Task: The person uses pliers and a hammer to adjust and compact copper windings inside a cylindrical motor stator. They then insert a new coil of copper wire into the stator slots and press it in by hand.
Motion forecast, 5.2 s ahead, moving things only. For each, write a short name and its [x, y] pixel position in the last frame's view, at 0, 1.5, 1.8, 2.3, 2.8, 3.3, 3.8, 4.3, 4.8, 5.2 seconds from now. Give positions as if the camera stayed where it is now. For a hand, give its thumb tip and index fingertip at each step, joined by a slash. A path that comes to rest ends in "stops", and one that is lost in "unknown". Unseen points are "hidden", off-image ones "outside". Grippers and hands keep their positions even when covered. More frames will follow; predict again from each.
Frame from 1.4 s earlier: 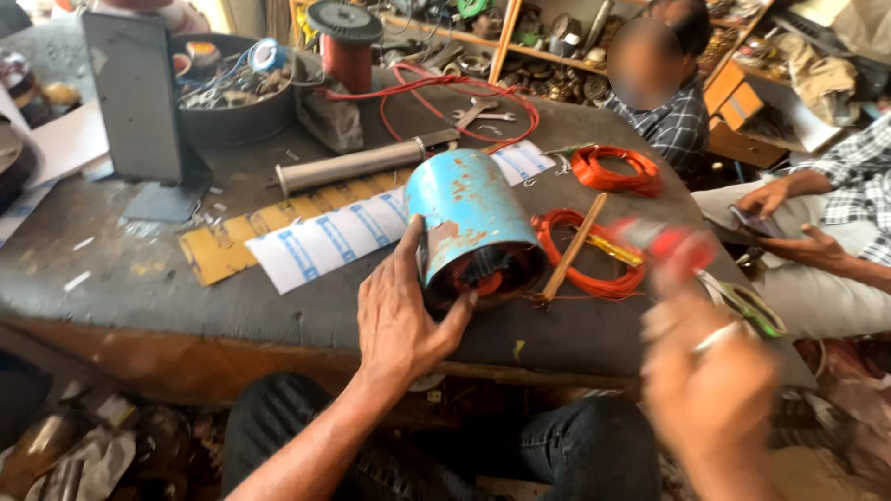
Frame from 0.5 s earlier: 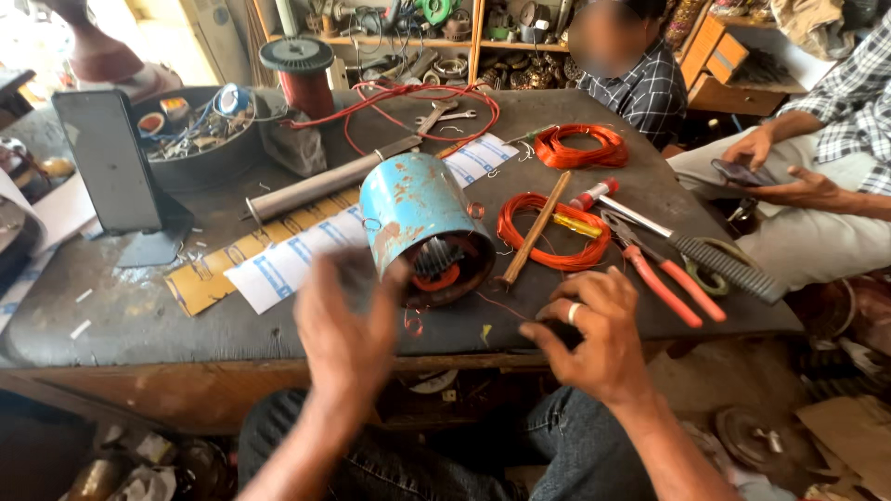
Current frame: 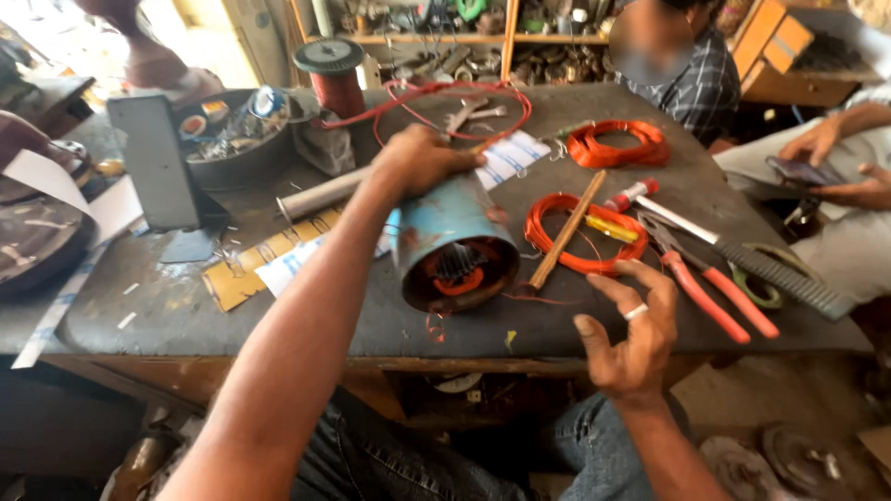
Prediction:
blue cylindrical motor stator: [452, 244] [415, 243] [418, 241] [416, 241] [407, 240] [422, 254] [439, 245] stops
wooden stick: [568, 230] [568, 230] [568, 230] [568, 230] [595, 209] [565, 163] stops
yellow-handled screwdriver: [606, 227] [606, 227] [606, 227] [606, 227] [606, 227] [602, 227] [627, 159] [610, 170] stops
left hand: [478, 161]/[441, 167] [345, 175]/[366, 192] [352, 171]/[371, 192] [358, 158]/[354, 184] [377, 103]/[376, 121] [401, 134]/[397, 149] [406, 136]/[417, 165] [404, 167]/[381, 175] [420, 161]/[384, 169] [417, 162]/[379, 169]
right hand: [574, 315]/[595, 280] [507, 199]/[498, 174] [496, 211]/[476, 205] [545, 189]/[528, 175] [660, 157]/[648, 147] [621, 226]/[623, 204] [635, 173]/[636, 152] [444, 168]/[422, 165] [466, 180]/[438, 156] [465, 188]/[437, 151]

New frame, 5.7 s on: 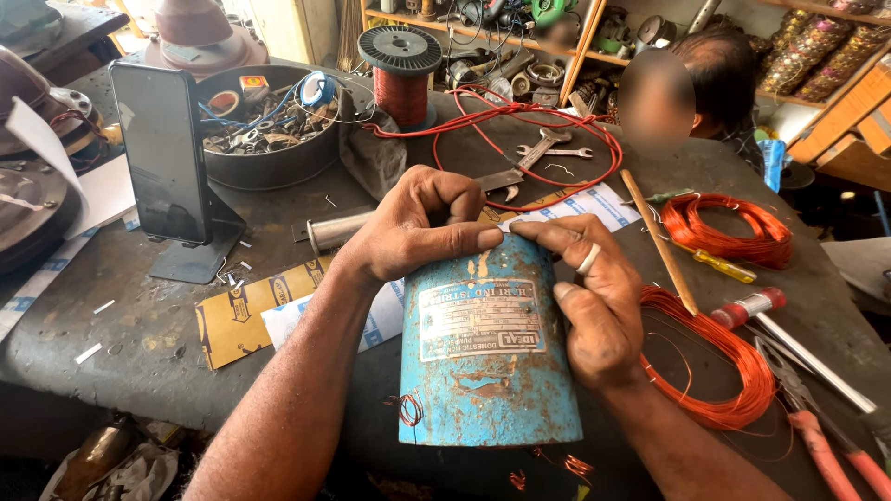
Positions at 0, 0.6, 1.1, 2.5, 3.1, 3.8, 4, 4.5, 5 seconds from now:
blue cylindrical motor stator: [487, 341] [490, 340] [490, 332] [506, 331] [431, 407] [412, 415] stops
left hand: [494, 240]/[435, 235] [496, 239]/[435, 235] [499, 230]/[439, 229] [526, 412]/[500, 423] outside/[336, 482] [463, 499]/[325, 482] [461, 498]/[327, 483] [458, 496]/[330, 487] outside/[324, 469]
right hand: [565, 302]/[524, 232] [567, 302]/[527, 232] [549, 272]/[514, 226] [579, 255]/[556, 256] [464, 302]/[450, 278] [446, 316]/[431, 287] [448, 320]/[432, 290] [450, 312]/[436, 291] [434, 316]/[419, 296]

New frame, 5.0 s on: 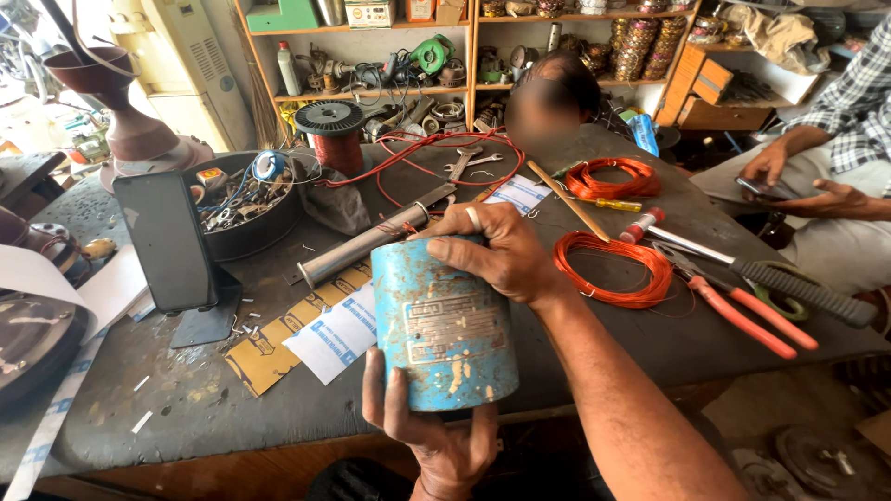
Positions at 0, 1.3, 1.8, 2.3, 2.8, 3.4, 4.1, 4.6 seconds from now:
blue cylindrical motor stator: [443, 323] [447, 315] [447, 315] [441, 311] [427, 310] [429, 312] [431, 316] [425, 334]
left hand: [482, 386]/[395, 370] [473, 391]/[363, 355] [475, 388]/[363, 354] [471, 389]/[364, 355] [467, 387]/[363, 353] [467, 392]/[363, 357] [469, 401]/[372, 360] [466, 418]/[363, 376]
right hand: [434, 251]/[421, 248] [422, 228]/[401, 237] [422, 228]/[403, 238] [425, 227]/[401, 233] [425, 222]/[413, 236] [425, 226]/[410, 237] [441, 230]/[430, 237] [421, 253]/[407, 260]

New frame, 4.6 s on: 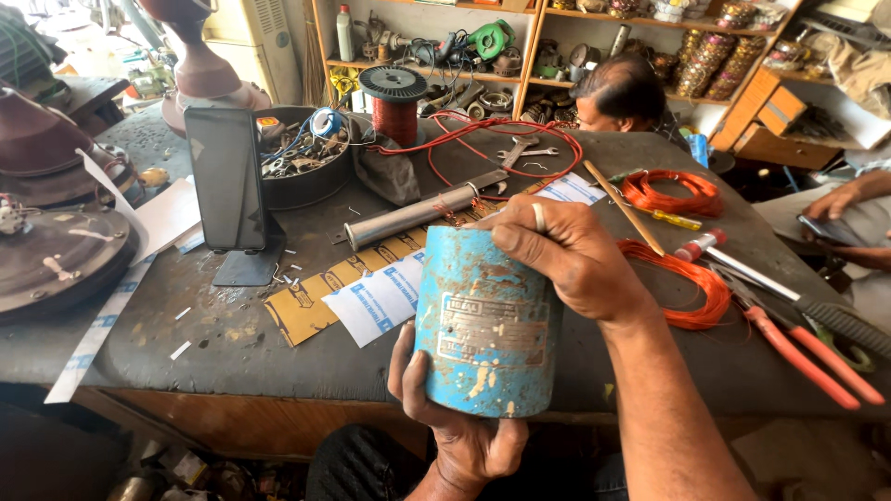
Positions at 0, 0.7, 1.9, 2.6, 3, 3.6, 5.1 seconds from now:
blue cylindrical motor stator: [487, 320] [496, 323] [497, 306] [498, 303] [500, 304] [509, 309] [513, 312]
left hand: [514, 412]/[415, 352] [518, 404]/[422, 352] [516, 393]/[417, 339] [518, 389]/[419, 337] [516, 388]/[422, 338] [528, 396]/[433, 344] [526, 401]/[438, 348]
right hand: [500, 235]/[480, 241] [499, 235]/[488, 248] [500, 220]/[484, 234] [507, 217]/[490, 233] [511, 220]/[489, 229] [528, 228]/[507, 239] [536, 228]/[523, 242]

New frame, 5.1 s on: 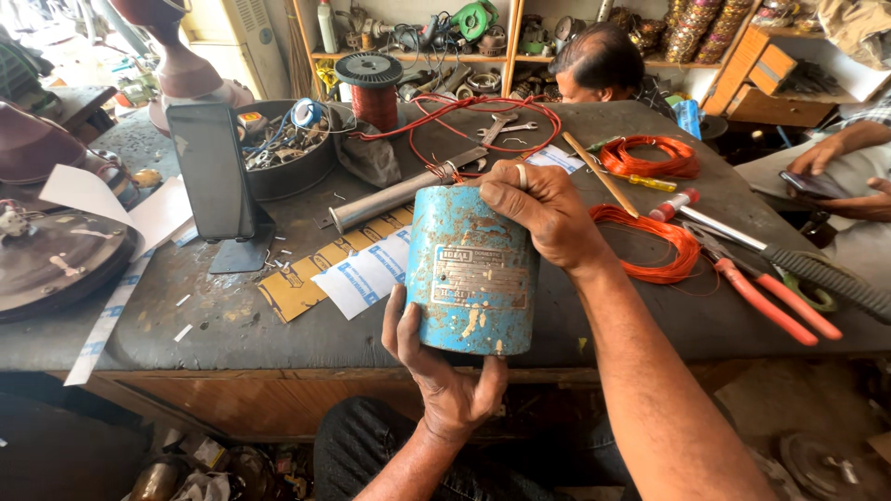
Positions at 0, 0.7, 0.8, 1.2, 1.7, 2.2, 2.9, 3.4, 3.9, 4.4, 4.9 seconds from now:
blue cylindrical motor stator: [473, 270] [522, 252] [526, 252] [491, 237] [467, 244] [453, 244] [505, 221] [468, 229] [450, 235] [458, 226] [469, 224]
left hand: [493, 351]/[406, 306] [527, 301]/[457, 255] [566, 305]/[481, 259] [469, 193]/[448, 184] [445, 153]/[445, 179] [396, 173]/[400, 199] [516, 141]/[495, 161] [479, 153]/[441, 176] [481, 150]/[426, 169] [502, 152]/[458, 159] [414, 188]/[398, 178]
right hand: [487, 191]/[479, 206] [599, 204]/[581, 224] [604, 209]/[586, 231] [510, 248]/[543, 220] [580, 292]/[571, 304] [550, 218]/[538, 215] [559, 217]/[546, 207] [563, 213]/[547, 209] [558, 218]/[545, 212] [545, 224]/[537, 212] [574, 270]/[565, 259]

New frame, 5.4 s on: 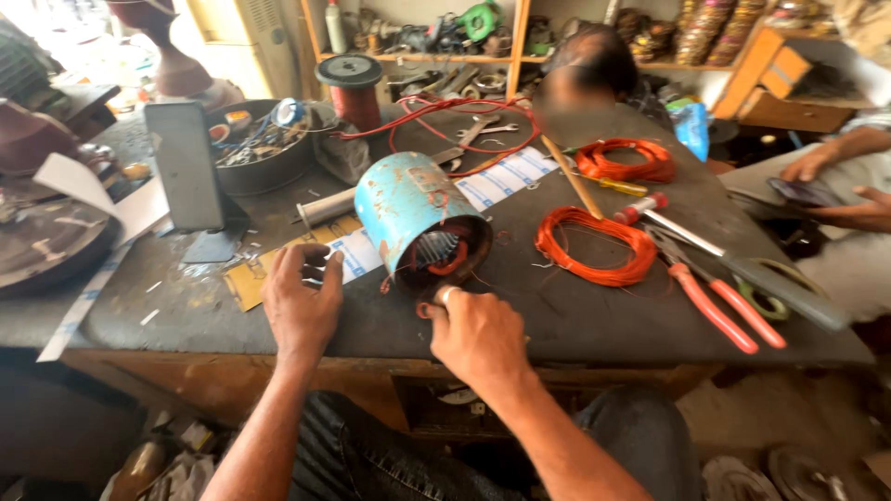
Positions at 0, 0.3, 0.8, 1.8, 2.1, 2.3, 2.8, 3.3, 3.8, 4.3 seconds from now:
coil of copper wire: [596, 246] [596, 246] [589, 240] [586, 234] [587, 234] [584, 229] [585, 233] [591, 237] [586, 236] [611, 211]
left hand: [337, 255]/[323, 253] [330, 254]/[319, 251] [315, 256]/[303, 257] [557, 222]/[543, 196] [559, 224]/[547, 196] [558, 224]/[549, 199] [572, 242]/[561, 236] [567, 251]/[553, 247] [558, 231]/[544, 222] [616, 202]/[608, 181]
right hand: [432, 309]/[441, 303] [492, 307]/[500, 288] [564, 246]/[564, 241] [579, 240]/[573, 217] [583, 236]/[587, 209] [592, 222]/[602, 190] [588, 230]/[598, 186] [585, 238]/[586, 203] [611, 230]/[614, 194] [642, 212]/[664, 179]

